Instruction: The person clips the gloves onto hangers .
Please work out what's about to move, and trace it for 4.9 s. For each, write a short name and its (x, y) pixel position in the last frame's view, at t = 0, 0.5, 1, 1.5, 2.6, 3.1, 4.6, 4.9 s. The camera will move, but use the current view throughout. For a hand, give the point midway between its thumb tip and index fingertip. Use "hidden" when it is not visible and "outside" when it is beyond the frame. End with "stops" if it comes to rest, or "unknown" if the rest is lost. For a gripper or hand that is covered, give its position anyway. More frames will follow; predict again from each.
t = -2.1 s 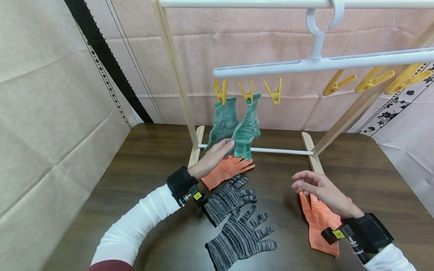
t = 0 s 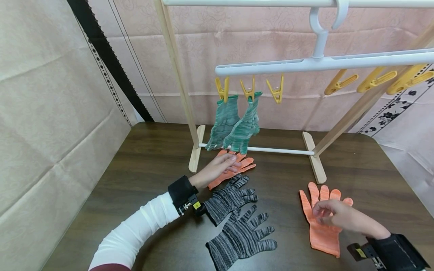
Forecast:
orange knit glove: (324, 220) (322, 218) (311, 207) (304, 202) (307, 201) (308, 199) stops
left hand: (235, 157) (236, 158) (237, 157) (243, 158) (269, 107) (277, 84) (283, 76) (286, 80)
right hand: (319, 220) (317, 220) (297, 214) (289, 213) (285, 216) (283, 218) (284, 214) (286, 214)

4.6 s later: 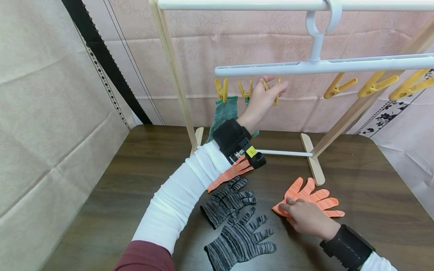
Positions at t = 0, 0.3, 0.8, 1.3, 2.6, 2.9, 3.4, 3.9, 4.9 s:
orange knit glove: (307, 199) (307, 198) (305, 196) hidden (281, 179) (275, 174) (274, 163) (275, 160) (270, 143)
left hand: (280, 78) (283, 82) (282, 84) (282, 83) (283, 90) stops

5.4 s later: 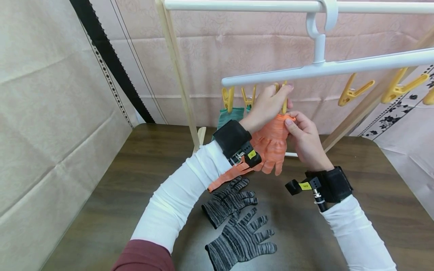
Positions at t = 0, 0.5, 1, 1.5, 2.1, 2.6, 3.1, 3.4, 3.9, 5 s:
left hand: (289, 92) (289, 93) (288, 94) (288, 96) (285, 96) (282, 98) (276, 111) (269, 118) (265, 130) (260, 120)
right hand: (283, 118) (282, 114) (281, 110) (280, 111) (283, 117) (282, 123) (283, 130) (284, 134) (286, 141) (286, 154)

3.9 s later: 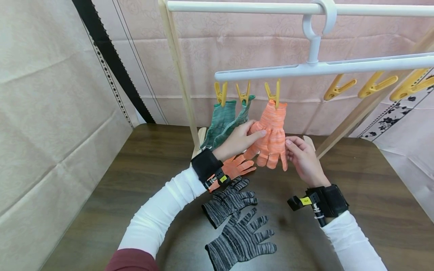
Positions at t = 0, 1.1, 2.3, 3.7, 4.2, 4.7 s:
black and grey striped glove: (240, 241) (240, 241) (240, 241) (243, 238) (255, 228) (263, 221)
black and grey striped glove: (228, 202) (228, 202) (228, 202) (228, 202) (235, 192) (239, 184)
left hand: (263, 129) (258, 120) (257, 123) (261, 122) stops
right hand: (284, 141) (284, 153) (248, 193) (236, 226) (246, 213) (255, 207)

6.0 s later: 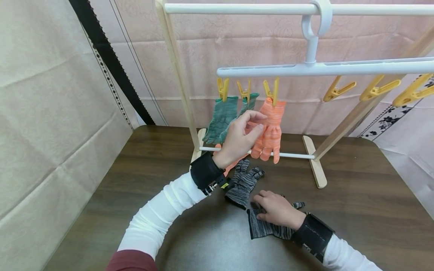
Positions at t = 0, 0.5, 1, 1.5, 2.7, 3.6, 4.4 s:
black and grey striped glove: (274, 225) (275, 234) (274, 234) (275, 235) (276, 235) (284, 230) (288, 215)
left hand: (262, 122) (268, 123) (275, 121) (294, 118) (321, 102) (330, 94) (338, 95)
right hand: (253, 210) (254, 214) (256, 216) (256, 217) (256, 217) (269, 211) (277, 195)

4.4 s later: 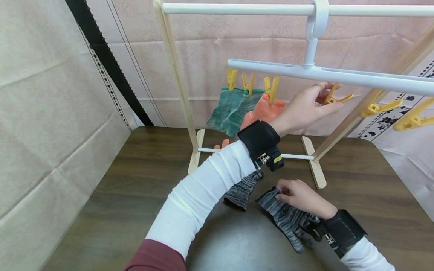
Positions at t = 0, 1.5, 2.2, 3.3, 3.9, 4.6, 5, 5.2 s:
black and grey striped glove: (288, 217) (283, 186) (282, 172) (281, 152) (280, 151) (280, 149) (283, 149) (285, 148)
white hanger with yellow clips: (309, 72) (299, 73) (291, 71) (283, 73) (282, 73) (279, 72) (282, 73) (283, 73)
left hand: (338, 96) (318, 111) (307, 110) (292, 111) (285, 112) (291, 114) stops
right hand: (277, 196) (283, 168) (289, 154) (303, 143) (296, 129) (298, 128) (298, 133) (298, 133)

